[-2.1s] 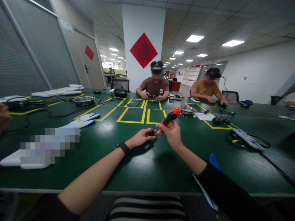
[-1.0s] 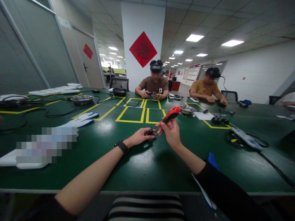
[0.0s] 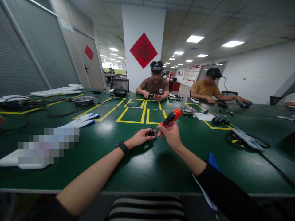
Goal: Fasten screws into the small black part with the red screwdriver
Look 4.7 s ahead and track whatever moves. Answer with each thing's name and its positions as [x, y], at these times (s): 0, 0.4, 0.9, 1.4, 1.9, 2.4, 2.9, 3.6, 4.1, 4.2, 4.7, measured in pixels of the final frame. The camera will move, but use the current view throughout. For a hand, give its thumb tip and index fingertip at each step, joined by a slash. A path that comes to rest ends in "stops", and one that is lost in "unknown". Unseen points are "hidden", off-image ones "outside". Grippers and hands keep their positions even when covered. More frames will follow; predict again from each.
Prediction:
red and black screwdriver: [169, 120] [167, 116] [165, 117] [165, 119] [168, 118] [167, 118] [167, 118] [183, 117] [178, 119] [177, 119] [173, 121]
small black part: [151, 133] [150, 133] [150, 134] [150, 133] [150, 133] [150, 133] [150, 132] [149, 133] [150, 133] [149, 133] [128, 116]
left hand: [155, 138]/[157, 134] [155, 138]/[157, 135] [156, 140]/[156, 136] [155, 139]/[154, 137] [155, 138]/[157, 135] [155, 138]/[157, 135] [155, 138]/[158, 135] [155, 141]/[156, 129] [154, 140]/[155, 129] [155, 139]/[154, 133] [131, 118]/[131, 122]
right hand: [160, 126]/[165, 121] [163, 123]/[163, 119] [162, 124]/[161, 118] [163, 125]/[162, 119] [164, 124]/[165, 119] [164, 124]/[164, 119] [164, 124]/[164, 119] [180, 119]/[179, 117] [173, 119]/[174, 116] [172, 120]/[173, 116] [169, 121]/[169, 118]

